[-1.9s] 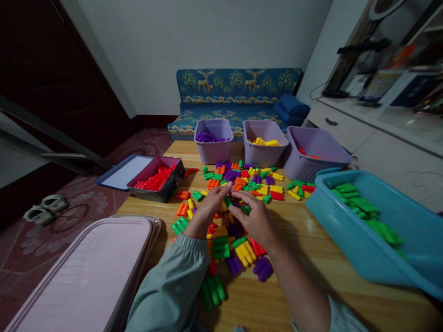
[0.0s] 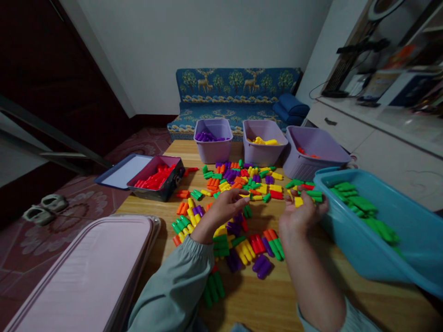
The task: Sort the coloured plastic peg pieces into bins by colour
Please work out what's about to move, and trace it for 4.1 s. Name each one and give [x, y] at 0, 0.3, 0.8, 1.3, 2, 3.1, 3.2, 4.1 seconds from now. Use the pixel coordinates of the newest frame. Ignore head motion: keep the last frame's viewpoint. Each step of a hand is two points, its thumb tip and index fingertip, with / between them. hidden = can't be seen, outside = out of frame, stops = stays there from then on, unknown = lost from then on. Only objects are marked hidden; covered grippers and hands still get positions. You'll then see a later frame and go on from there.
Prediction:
teal plastic basin: [375, 225] [374, 225] [349, 223] stops
green peg piece: [314, 196] [311, 195] [275, 193] [321, 186] hidden hidden hidden hidden
yellow peg piece: [298, 201] [296, 202] [264, 205] [332, 197] [327, 212] stops
left hand: [251, 199]/[250, 195] [252, 201]/[251, 197] [247, 198]/[246, 194] [244, 197]/[244, 193] [207, 199]/[211, 187] [229, 199]/[235, 191] [232, 203]/[239, 192] [238, 189]/[241, 194]
right hand: [301, 191]/[318, 191] [299, 191]/[316, 191] [265, 192]/[277, 185] [354, 185]/[329, 177] [237, 208]/[237, 195] [248, 201]/[247, 194] [242, 204]/[242, 194] [233, 206]/[232, 190]

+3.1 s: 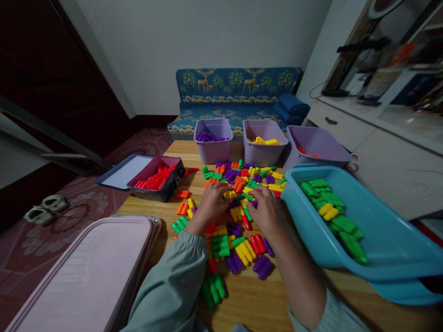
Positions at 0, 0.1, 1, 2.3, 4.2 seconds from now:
bunch of yellow peg pieces: hidden hidden [238, 200] [236, 198] [258, 141]
left hand: [229, 199]/[235, 191] [232, 204]/[239, 192] [238, 189]/[242, 195] [237, 192]/[238, 187] [236, 220]/[241, 204]
right hand: [248, 201]/[247, 194] [243, 204]/[243, 194] [233, 206]/[233, 190] [238, 199]/[236, 190] [249, 141]/[252, 138]

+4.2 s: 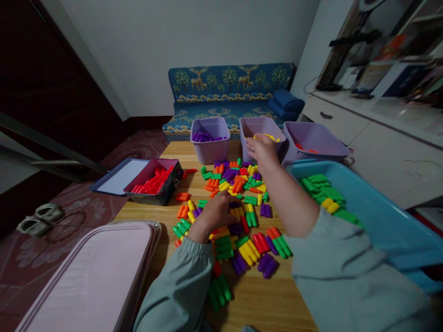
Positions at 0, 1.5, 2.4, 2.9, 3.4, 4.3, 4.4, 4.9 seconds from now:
bunch of green peg pieces: [224, 247] [224, 247] [224, 247] [224, 247] [224, 247] [221, 223] [224, 220] [231, 193]
green three-peg piece: [219, 292] [219, 292] [219, 292] [206, 287] hidden hidden hidden hidden
left hand: [238, 220]/[242, 203] [222, 190]/[219, 180] [219, 186]/[218, 182] [213, 182]/[210, 180] [221, 188]/[219, 185] [219, 227]/[228, 221] [219, 225]/[229, 221] [235, 188]/[227, 188]
right hand: [247, 140]/[249, 136] [240, 206]/[241, 193] [230, 220]/[230, 206] [214, 273]/[209, 273] [239, 209]/[232, 204] [246, 202]/[245, 192] [245, 201]/[245, 193] [232, 199]/[229, 193]

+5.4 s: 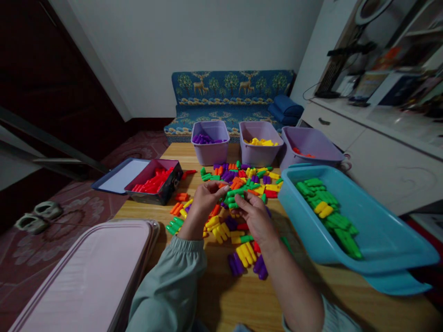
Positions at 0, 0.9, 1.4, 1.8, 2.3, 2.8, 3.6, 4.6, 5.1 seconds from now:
bunch of green peg pieces: [234, 198] [236, 198] [236, 201] [241, 195] [315, 188] [317, 191] hidden hidden hidden
purple peg piece: hidden hidden hidden hidden [264, 212] [264, 212] hidden [250, 207] [249, 209]
left hand: [236, 186]/[229, 188] [233, 195]/[232, 187] [233, 197]/[231, 190] [232, 191]/[231, 187] [232, 191]/[230, 189] [231, 193]/[229, 190] [256, 225]/[263, 220] [213, 201]/[217, 195] [215, 207]/[222, 200]
right hand: [234, 195]/[231, 194] [238, 192]/[236, 192] [230, 197]/[228, 196] [244, 186]/[243, 193] [332, 182]/[315, 179] [336, 188]/[319, 178] [249, 197]/[248, 193] [246, 210]/[244, 203] [248, 212]/[242, 201]

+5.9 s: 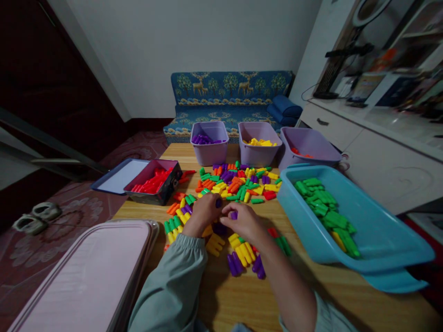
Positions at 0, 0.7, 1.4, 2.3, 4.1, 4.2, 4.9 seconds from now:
purple peg piece: [233, 215] [246, 207] [249, 208] [228, 201] hidden hidden hidden
bunch of purple peg pieces: [219, 203] [214, 192] [211, 191] [222, 202] [227, 200] [229, 196] [211, 170]
left hand: [222, 207]/[222, 203] [228, 193]/[221, 194] [222, 180]/[223, 190] [229, 191]/[231, 189] unknown
right hand: [222, 217]/[224, 213] [236, 206]/[237, 203] [244, 191]/[244, 194] [243, 189]/[229, 185] [227, 206]/[225, 197] [230, 202]/[228, 196] [242, 194]/[240, 195]

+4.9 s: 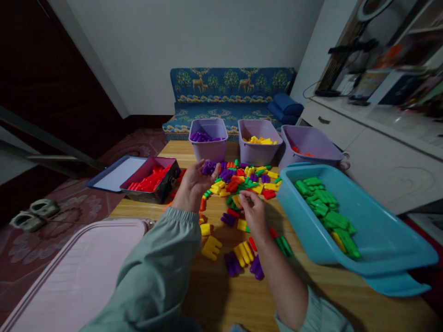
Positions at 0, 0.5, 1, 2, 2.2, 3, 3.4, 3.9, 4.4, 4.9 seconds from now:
bunch of purple peg pieces: [208, 168] [200, 135] hidden hidden hidden hidden hidden hidden hidden hidden
left hand: [205, 161]/[207, 159] [196, 124]/[196, 124] [204, 120]/[206, 121] [223, 212]/[226, 201] [220, 203]/[222, 199] [202, 215]/[206, 199] [210, 210]/[219, 199] [217, 194]/[219, 192] [223, 202]/[222, 200] [223, 204]/[224, 200]
right hand: [240, 193]/[239, 194] [239, 195]/[238, 195] [237, 196]/[236, 196] [238, 209]/[232, 199] [239, 205]/[235, 197] [240, 205]/[234, 199] [243, 204]/[235, 196] [235, 197]/[233, 196] [238, 196]/[238, 198] [233, 197]/[232, 201]

